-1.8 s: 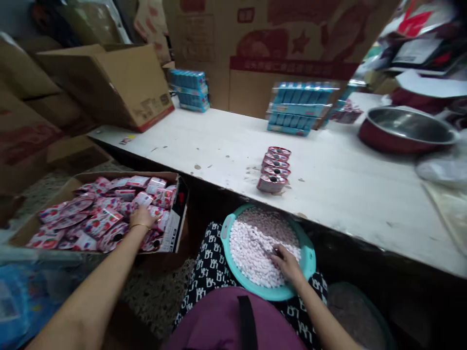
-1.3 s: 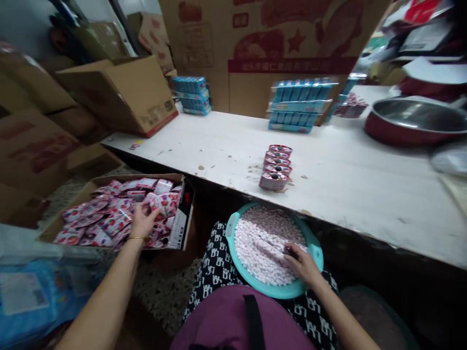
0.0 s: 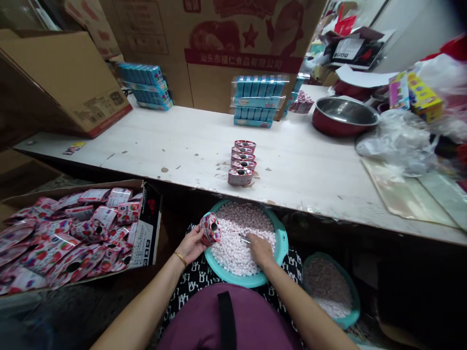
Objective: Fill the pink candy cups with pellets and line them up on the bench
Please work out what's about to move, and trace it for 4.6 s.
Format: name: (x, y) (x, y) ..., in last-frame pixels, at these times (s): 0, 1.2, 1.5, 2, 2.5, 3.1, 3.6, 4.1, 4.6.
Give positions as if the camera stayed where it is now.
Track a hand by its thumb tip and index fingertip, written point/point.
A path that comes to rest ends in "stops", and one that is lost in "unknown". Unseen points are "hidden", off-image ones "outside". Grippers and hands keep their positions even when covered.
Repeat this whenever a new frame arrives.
long metal scoop: (245, 238) (247, 230) (254, 227) (254, 247) (252, 238) (240, 218) (228, 181) (238, 217) (246, 248)
pink candy cup: (210, 228) (226, 231) (223, 229) (214, 231) (226, 234) (233, 232) (237, 185) (241, 183) (241, 183)
left hand: (207, 230)/(209, 222) (222, 231)/(223, 224) (220, 230)/(223, 227) (210, 232)/(211, 226) (222, 234)/(224, 227) (227, 229)/(230, 226) (195, 211)/(193, 203) (75, 249)/(53, 237) (119, 238)/(147, 228)
right hand: (254, 245)/(250, 238) (261, 234)/(259, 236) (271, 235)/(266, 227) (263, 252)/(259, 247) (268, 247)/(261, 238) (249, 232)/(249, 229) (245, 188)/(241, 182) unknown

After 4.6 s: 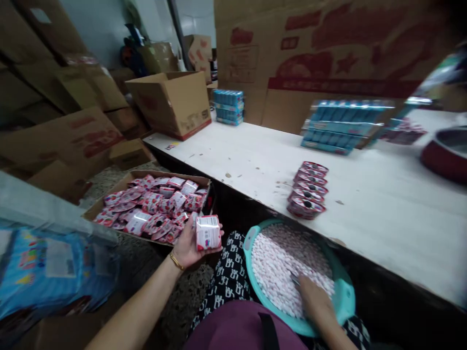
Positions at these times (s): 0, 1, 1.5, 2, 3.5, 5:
long metal scoop: (296, 279) (303, 260) (297, 273) (304, 262) (293, 212) (410, 231)
row of pink candy cups: (310, 182) (310, 182) (310, 182) (310, 182) (310, 182) (391, 172)
pink candy cup: (305, 206) (305, 206) (305, 206) (305, 206) (305, 206) (377, 194)
pink candy cup: (207, 232) (275, 252) (259, 244) (266, 245) (303, 214) (373, 203)
left hand: (199, 218)/(214, 218) (274, 244)/(278, 243) (260, 237)/(262, 235) (264, 239)/(269, 236) (287, 225)/(275, 202) (394, 205)/(398, 180)
right hand: (305, 289)/(296, 277) (323, 266)/(320, 271) (306, 280)/(301, 272) (322, 276)/(314, 266) (315, 224)/(308, 208) (381, 168)/(372, 167)

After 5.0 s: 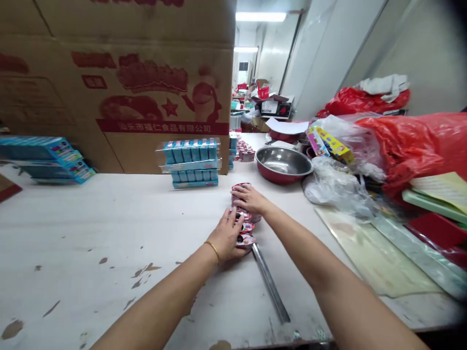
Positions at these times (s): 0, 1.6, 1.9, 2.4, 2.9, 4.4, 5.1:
long metal scoop: (270, 282) outside outside outside outside outside outside
row of pink candy cups: (243, 206) (278, 202) stops
pink candy cup: (245, 228) (291, 228) stops
pink candy cup: (245, 241) (297, 244) stops
right hand: (237, 204)/(234, 202) outside/(255, 348) outside outside outside outside outside

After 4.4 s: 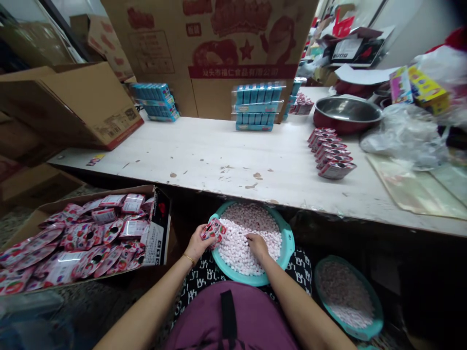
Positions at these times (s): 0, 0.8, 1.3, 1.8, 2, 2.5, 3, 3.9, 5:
long metal scoop: (248, 240) (250, 234) (267, 240) (258, 236) (252, 233) (251, 230) (247, 225) (277, 216) (252, 145)
pink candy cup: (215, 230) (231, 232) (226, 229) (220, 223) (225, 228) (232, 231) (238, 233) (276, 226) (225, 224)
left hand: (217, 237)/(211, 225) (232, 239)/(240, 227) (228, 234)/(231, 222) (227, 230)/(223, 217) (225, 234)/(227, 222) (231, 237)/(235, 224) (243, 237)/(244, 226) unknown
right hand: (250, 241)/(245, 240) (269, 236)/(265, 238) (280, 242)/(272, 242) unknown

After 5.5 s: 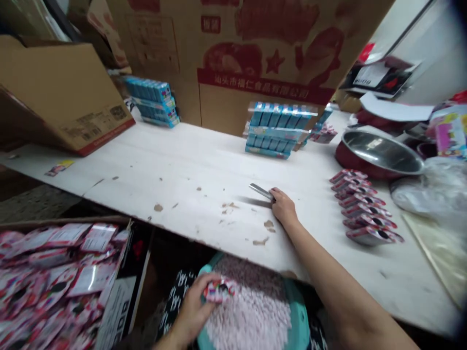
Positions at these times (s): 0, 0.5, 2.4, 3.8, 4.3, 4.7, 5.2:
long metal scoop: (263, 193) (256, 312) (280, 325) (278, 329) (258, 316) (257, 333) (265, 339)
pink candy cup: (220, 290) (248, 307) (392, 271) stops
pink candy cup: hidden hidden outside (228, 306) (224, 307) (224, 313) (229, 309)
left hand: (219, 302)/(221, 283) (253, 333)/(252, 309) outside/(27, 336) (228, 320)/(229, 300) (231, 327)/(224, 301) (228, 330)/(231, 309) (231, 327)/(231, 308)
right hand: (274, 202)/(267, 192) (278, 324)/(262, 307) (295, 339)/(283, 323) (300, 346)/(293, 340) (259, 327)/(255, 312) outside/(270, 334) outside/(286, 348)

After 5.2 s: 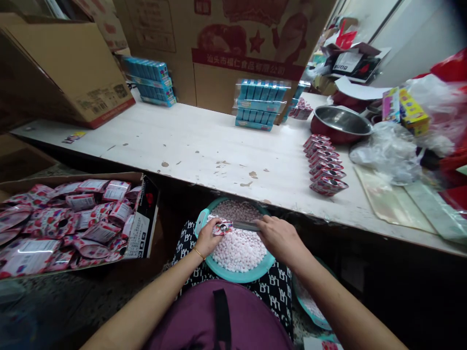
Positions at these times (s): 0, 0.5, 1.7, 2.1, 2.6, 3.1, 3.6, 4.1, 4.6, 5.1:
long metal scoop: (245, 227) (243, 218) (254, 244) (241, 244) (247, 232) (254, 234) (247, 235) (239, 239) (245, 232) (238, 231)
pink candy cup: (223, 227) (238, 229) hidden (329, 194) stops
pink candy cup: hidden hidden (105, 231) (126, 218) (222, 231) (228, 234) (231, 235) (219, 227) (215, 227) (223, 231)
left hand: (224, 234)/(224, 224) (241, 236)/(239, 224) (109, 239)/(95, 227) (129, 224)/(117, 211) (224, 236)/(229, 225) (230, 239)/(229, 221) (232, 233)/(232, 230) (219, 225)/(218, 222) (211, 226)/(212, 223) (220, 230)/(222, 225)
right hand: (261, 230)/(258, 230) (253, 231)/(250, 216) (269, 249)/(259, 246) (241, 244)/(237, 238) (260, 238)/(254, 230) (265, 242)/(259, 235) (261, 238)/(258, 240) (244, 244)/(239, 238) (257, 239)/(252, 233) (255, 233)/(250, 233)

